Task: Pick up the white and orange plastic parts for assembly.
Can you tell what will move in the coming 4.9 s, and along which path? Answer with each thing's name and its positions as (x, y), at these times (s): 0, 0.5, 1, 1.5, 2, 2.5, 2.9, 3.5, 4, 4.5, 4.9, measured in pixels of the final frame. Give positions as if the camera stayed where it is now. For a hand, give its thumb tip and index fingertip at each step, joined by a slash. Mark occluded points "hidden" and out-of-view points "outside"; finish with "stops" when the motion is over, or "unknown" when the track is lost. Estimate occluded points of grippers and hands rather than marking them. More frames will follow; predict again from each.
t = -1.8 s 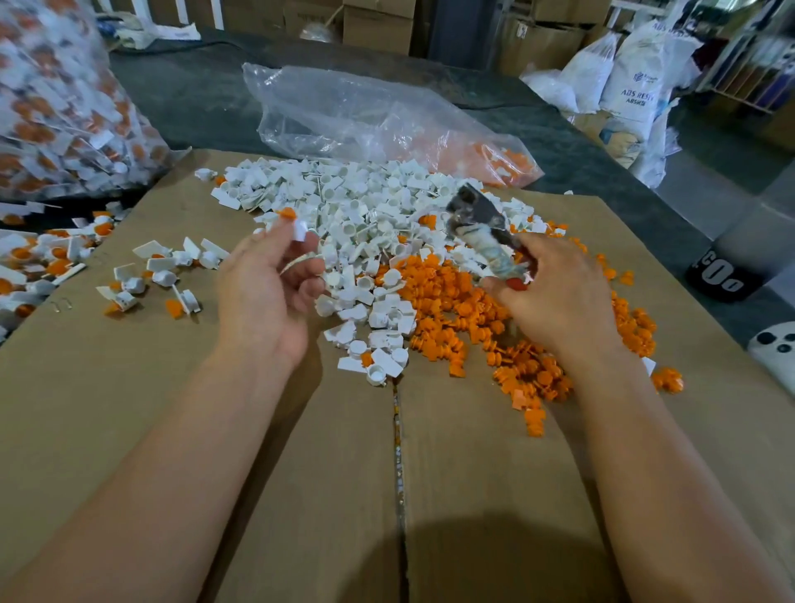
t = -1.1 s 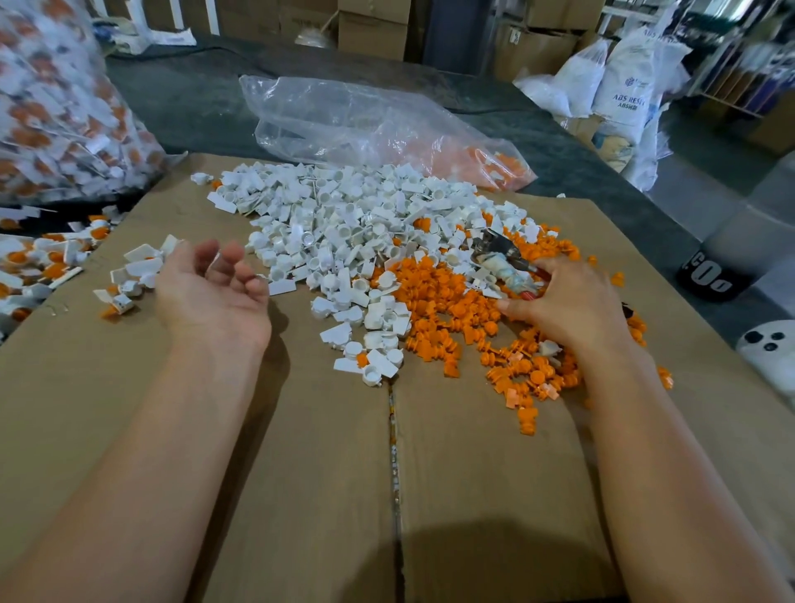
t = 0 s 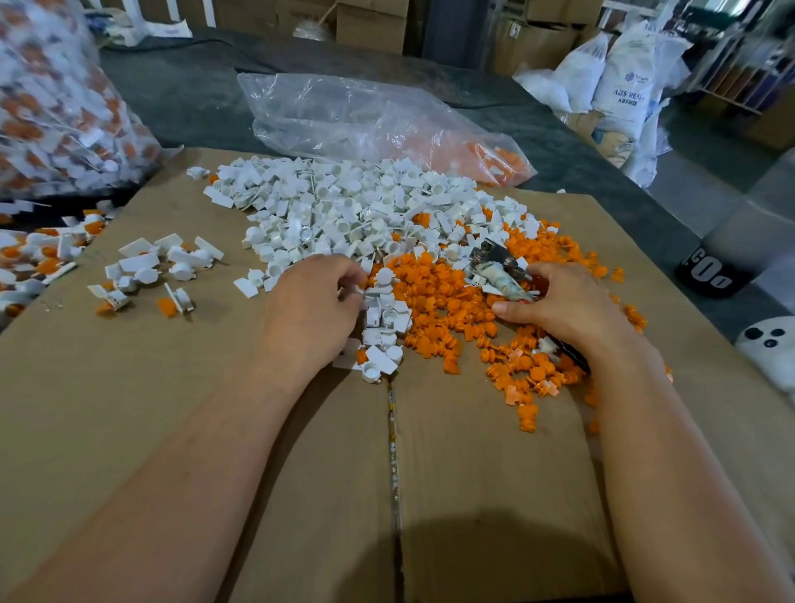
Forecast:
pliers with taped red and black handles: (512, 283) (534, 284) stops
white plastic part: hidden (366, 285) (384, 280) (393, 289) (395, 286) (393, 282) (404, 288) (405, 303) (409, 304) (400, 288) (389, 289)
orange plastic cap: hidden hidden hidden hidden (413, 282) (422, 266) (420, 274) (417, 297) (419, 304) (409, 298) (402, 294)
left hand: (355, 281)/(363, 269) (363, 272)/(367, 259) (383, 289)/(389, 259) (396, 306)/(399, 270) (403, 317)/(411, 267) (414, 298)/(409, 264) (418, 315)/(414, 276) (419, 323)/(416, 288) (423, 326)/(419, 291) (411, 305)/(420, 287) (397, 293)/(415, 281)
right hand: (489, 304)/(523, 261) (444, 291)/(442, 268) (443, 298)/(439, 286) (423, 271)/(409, 244) (409, 284)/(406, 273) (414, 278)/(415, 249) (411, 289)/(422, 260) (410, 304)/(415, 280) (417, 308)/(424, 283) (403, 300)/(408, 283) (395, 303)/(390, 264)

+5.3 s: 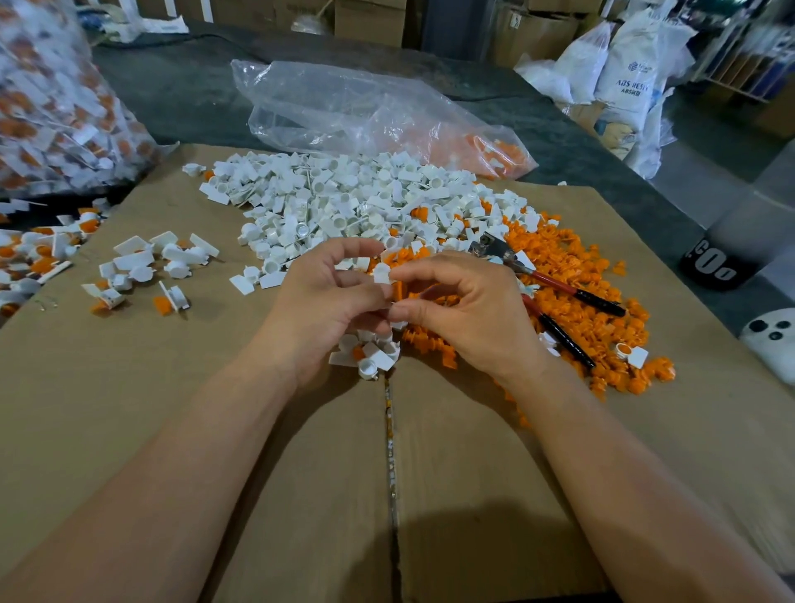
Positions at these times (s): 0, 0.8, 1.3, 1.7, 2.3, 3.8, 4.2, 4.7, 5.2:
left hand: (393, 292)/(390, 253) (393, 304)/(392, 291) (386, 290)/(379, 281) (393, 296)/(384, 284) (395, 294)/(390, 287) (395, 302)/(393, 293) (400, 313)/(394, 306) (396, 308)/(391, 301) (390, 294)/(380, 287)
right hand: (387, 304)/(384, 265) (386, 308)/(383, 271) (391, 307)/(387, 240) (389, 301)/(384, 266) (391, 300)/(388, 258) (392, 307)/(388, 254) (390, 306)/(386, 269) (389, 307)/(388, 261) (497, 298)/(539, 257)

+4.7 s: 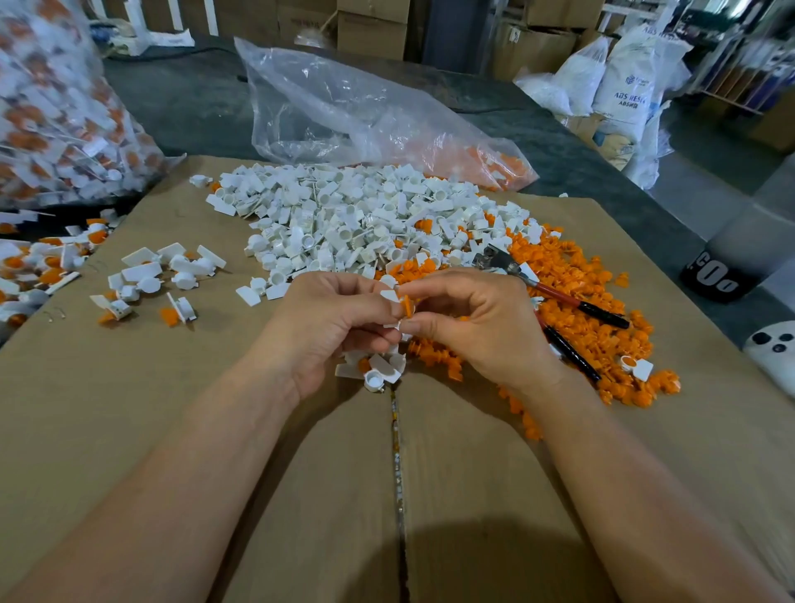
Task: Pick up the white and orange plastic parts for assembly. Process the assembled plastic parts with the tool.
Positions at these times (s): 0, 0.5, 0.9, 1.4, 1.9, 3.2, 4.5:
pliers with taped red and black handles: (533, 288) (517, 285) (516, 285) (489, 241) (427, 281) (415, 295) (519, 264)
white plastic part: (391, 296) (384, 285) (381, 281) (357, 255) (351, 251) (341, 262) (170, 241)
orange plastic cap: (409, 306) (398, 295) (394, 289) (375, 256) (367, 253) (355, 263) (151, 239)
left hand: (402, 321)/(398, 314) (398, 307)/(387, 300) (397, 300)/(386, 294) (374, 266)/(362, 258) (370, 260)/(360, 255) (356, 269)/(352, 264) (167, 241)/(202, 243)
right hand: (396, 320)/(395, 274) (501, 310)/(542, 269) (512, 324)/(537, 273) (497, 275)/(489, 240) (449, 315)/(429, 272) (437, 320)/(419, 308) (500, 288)/(536, 244)

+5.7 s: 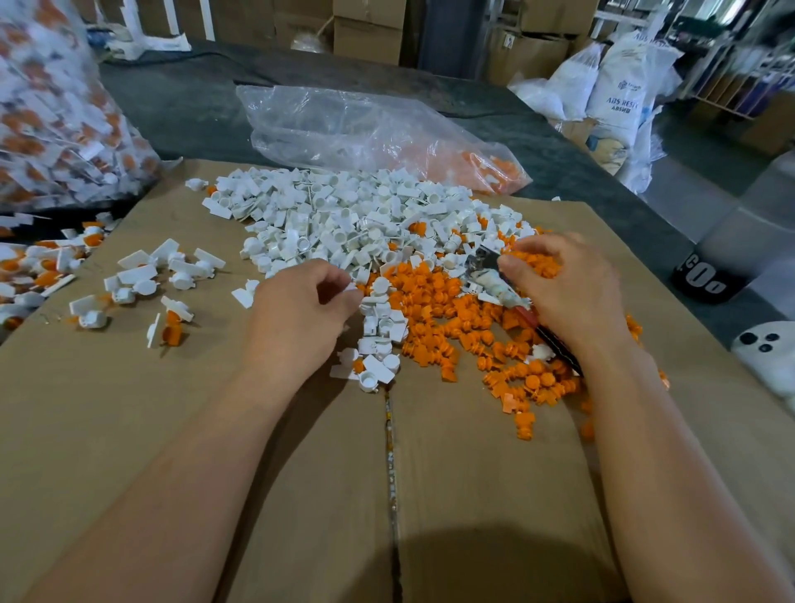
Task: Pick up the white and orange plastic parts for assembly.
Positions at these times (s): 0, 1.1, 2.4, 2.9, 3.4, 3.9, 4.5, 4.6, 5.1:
white plastic part: (350, 288) (383, 291) (391, 288) (401, 312) (398, 292) (390, 288) (378, 286) stops
orange plastic cap: hidden hidden (406, 290) (412, 313) (408, 304) (403, 294) (394, 297) stops
left hand: (361, 281)/(357, 281) (391, 316)/(398, 278) (400, 312)/(396, 273) (410, 331)/(420, 296) (406, 305)/(411, 277) (398, 301)/(405, 279) (389, 303)/(388, 272) (390, 305)/(383, 279) (395, 310)/(387, 297)
right hand: (497, 251)/(508, 239) (424, 287)/(402, 262) (406, 289)/(413, 296) (407, 315)/(417, 327) (404, 294)/(413, 313) (394, 304)/(403, 310) (388, 308)/(387, 258) (389, 310)/(386, 259) (390, 312)/(393, 263)

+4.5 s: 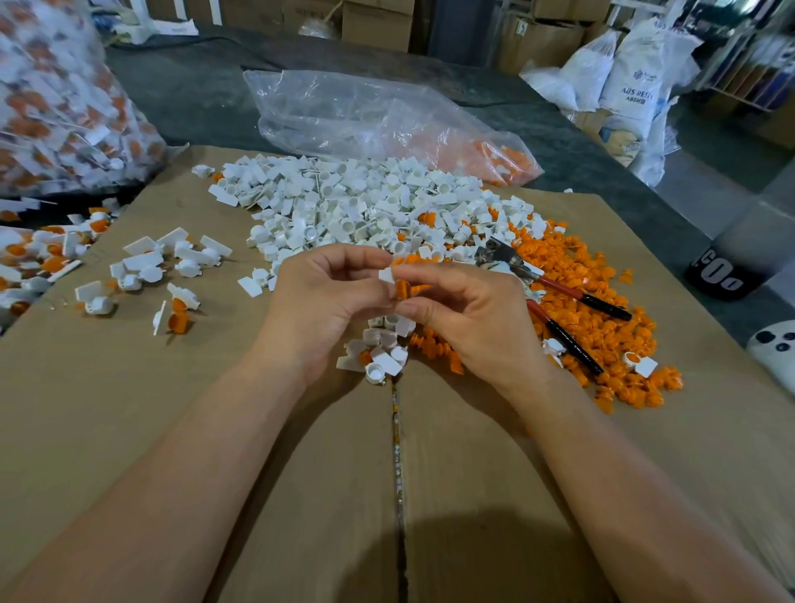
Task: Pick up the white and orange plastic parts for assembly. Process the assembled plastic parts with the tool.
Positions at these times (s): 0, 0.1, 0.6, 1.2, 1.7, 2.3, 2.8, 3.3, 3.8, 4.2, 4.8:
left hand: (397, 294)/(397, 263) (398, 297)/(392, 269) (404, 301)/(395, 288) (403, 298)/(397, 294) (404, 295)/(398, 291) (401, 300)/(388, 294) (402, 302)/(392, 297) (401, 312)/(396, 305) (403, 311)/(398, 304) (399, 296)/(388, 293) (394, 290)/(385, 286)
right hand: (396, 299)/(397, 248) (397, 301)/(396, 249) (399, 303)/(402, 253) (398, 311)/(398, 248) (400, 304)/(396, 253) (399, 311)/(398, 275) (399, 309)/(396, 254) (401, 313)/(403, 262) (402, 310)/(401, 265) (480, 263)/(501, 228) (515, 315)/(542, 267)

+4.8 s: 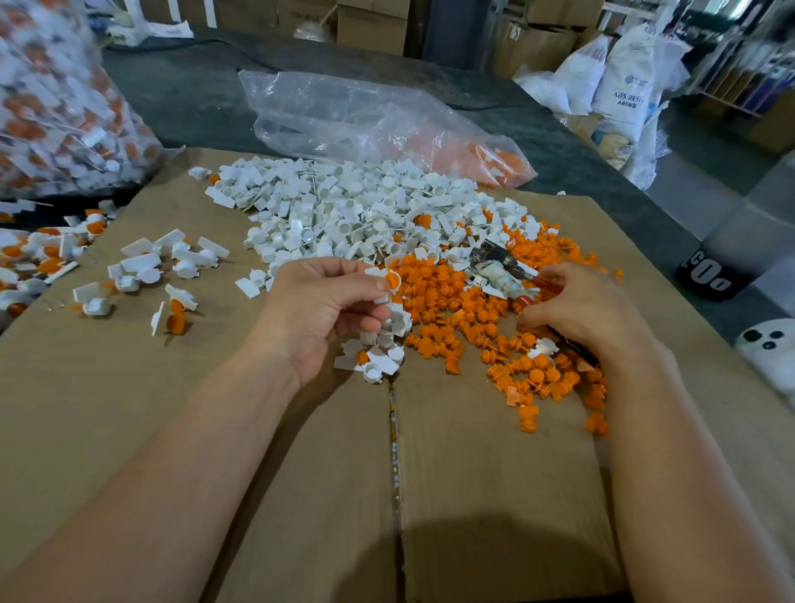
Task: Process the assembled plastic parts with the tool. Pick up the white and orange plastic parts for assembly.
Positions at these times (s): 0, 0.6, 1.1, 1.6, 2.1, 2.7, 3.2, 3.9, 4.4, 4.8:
pliers with taped red and black handles: (514, 282) (480, 238) (426, 266) (420, 274) (414, 281) (411, 282) (428, 272) (518, 266) (512, 277) (510, 280)
white plastic part: (378, 274) (351, 246) (344, 237) (342, 238) (340, 248) (338, 247) (334, 240) (136, 227) hidden hidden
orange plastic cap: (393, 280) (369, 246) (361, 237) (360, 238) (355, 248) (353, 249) (350, 235) (117, 221) hidden hidden
left hand: (391, 290)/(382, 286) (372, 251)/(360, 248) (363, 244)/(353, 242) (367, 243)/(356, 241) (359, 253)/(353, 251) (355, 253)/(351, 253) (351, 243)/(346, 243) (153, 226)/(169, 210) (349, 286)/(341, 262) (335, 286)/(344, 277)
right hand: (510, 315)/(536, 268) (483, 268)/(481, 231) (422, 290)/(430, 246) (415, 301)/(424, 283) (412, 305)/(420, 294) (416, 304)/(423, 298) (426, 296)/(435, 258) (493, 287)/(537, 248) (492, 297)/(533, 264) (487, 299)/(528, 278)

